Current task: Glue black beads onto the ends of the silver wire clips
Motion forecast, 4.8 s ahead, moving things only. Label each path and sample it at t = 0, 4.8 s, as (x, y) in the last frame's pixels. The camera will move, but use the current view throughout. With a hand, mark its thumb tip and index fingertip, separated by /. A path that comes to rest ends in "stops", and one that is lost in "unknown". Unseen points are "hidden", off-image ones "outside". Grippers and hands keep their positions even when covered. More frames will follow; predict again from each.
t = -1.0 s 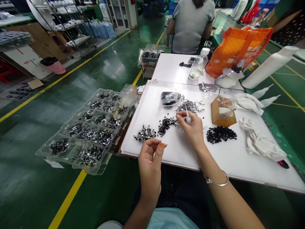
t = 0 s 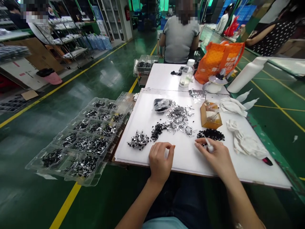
right hand: (196, 142)/(197, 141) (146, 193)/(149, 191)

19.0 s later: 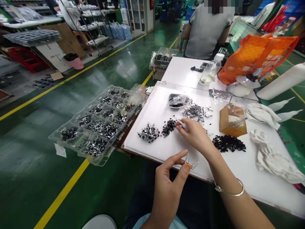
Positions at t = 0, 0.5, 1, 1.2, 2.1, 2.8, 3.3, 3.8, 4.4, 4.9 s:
silver wire clip: (190, 163) (184, 159) (184, 156) (186, 154) (196, 161) (204, 167) (206, 168) (216, 174) (221, 177) (220, 177)
white needle-tip glue bottle: (213, 149) (184, 131) (212, 142) (229, 171) (231, 186) (230, 187) (231, 189) (234, 190) (238, 191) (239, 191)
small black bead: hidden hidden (195, 135) hidden hidden (228, 170) (227, 173) (217, 180) stops
left hand: (188, 162)/(187, 151) (181, 156)/(183, 151) (182, 155)/(181, 152) (186, 156)/(185, 153) (196, 162)/(194, 163) (206, 169)/(204, 170) (207, 171)/(206, 172) (219, 178)/(215, 178) (229, 186)/(221, 181) (228, 185)/(220, 181)
right hand: (177, 127)/(176, 128) (176, 128)/(177, 131) (196, 134)/(194, 134) (221, 154)/(215, 152) (225, 168)/(224, 165) (228, 166)/(225, 169) (226, 170)/(225, 172) (218, 179)/(220, 184) stops

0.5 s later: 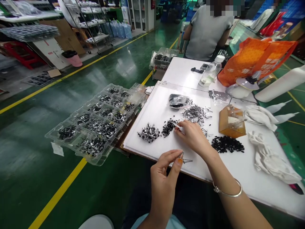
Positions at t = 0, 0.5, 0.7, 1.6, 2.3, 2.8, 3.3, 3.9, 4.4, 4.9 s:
silver wire clip: (185, 160) (185, 156) (187, 154) (197, 162) (205, 167) (207, 169) (217, 174) (222, 178) stops
white needle-tip glue bottle: (183, 131) (212, 142) (230, 171) (231, 187) (230, 187) (231, 189) (234, 190) (238, 191) stops
small black bead: hidden (196, 135) hidden hidden (228, 171) (227, 173) (217, 181) stops
left hand: (181, 157)/(184, 152) (183, 155)/(182, 152) (187, 156)/(186, 154) (196, 163)/(195, 163) (206, 170)/(205, 171) (208, 172)/(206, 172) (219, 179)/(215, 178) (230, 186)/(222, 182) (228, 186)/(220, 181) (228, 186)/(220, 181)
right hand: (176, 129)/(177, 131) (196, 135)/(194, 135) (221, 154)/(215, 152) (225, 169)/(224, 166) (228, 167)/(225, 169) (226, 171)/(225, 172) (218, 179)/(220, 184) (216, 181)/(219, 186) (216, 179)/(219, 184) (216, 179)/(221, 183)

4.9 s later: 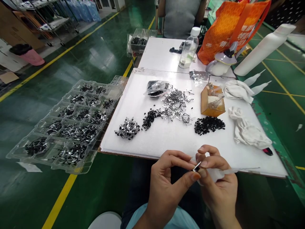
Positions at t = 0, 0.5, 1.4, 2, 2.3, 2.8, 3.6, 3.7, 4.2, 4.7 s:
silver wire clip: (197, 167) (191, 164) (175, 158) (180, 160) (179, 160) (179, 158) (179, 159) (179, 160) (179, 162) (178, 156)
white needle-tip glue bottle: (216, 174) (218, 160) (237, 104) (234, 168) (246, 153) (260, 108) (229, 130) (228, 131) (225, 131) (241, 133)
small black bead: (197, 169) (190, 163) (173, 156) (177, 156) (175, 156) (177, 156) (175, 156) (175, 157) (174, 156) (174, 152)
thin metal needle: hidden hidden (216, 96) (201, 155) (216, 125) (229, 98) hidden hidden hidden hidden
left hand: (204, 175)/(196, 171) (190, 164)/(188, 164) (172, 154)/(171, 159) (176, 156)/(175, 160) (176, 154)/(175, 157) (178, 154)/(175, 155) (177, 157)/(173, 160) (174, 156)/(173, 163) (173, 158)/(173, 164) (175, 150)/(170, 139)
right hand: (195, 167)/(201, 169) (220, 140)/(213, 133) (221, 97)/(221, 99) (236, 150)/(226, 156) (264, 133)/(249, 135) (253, 90)/(238, 94) (212, 130)/(215, 131) (213, 129)/(215, 132) (214, 129)/(215, 133) (222, 124)/(221, 123)

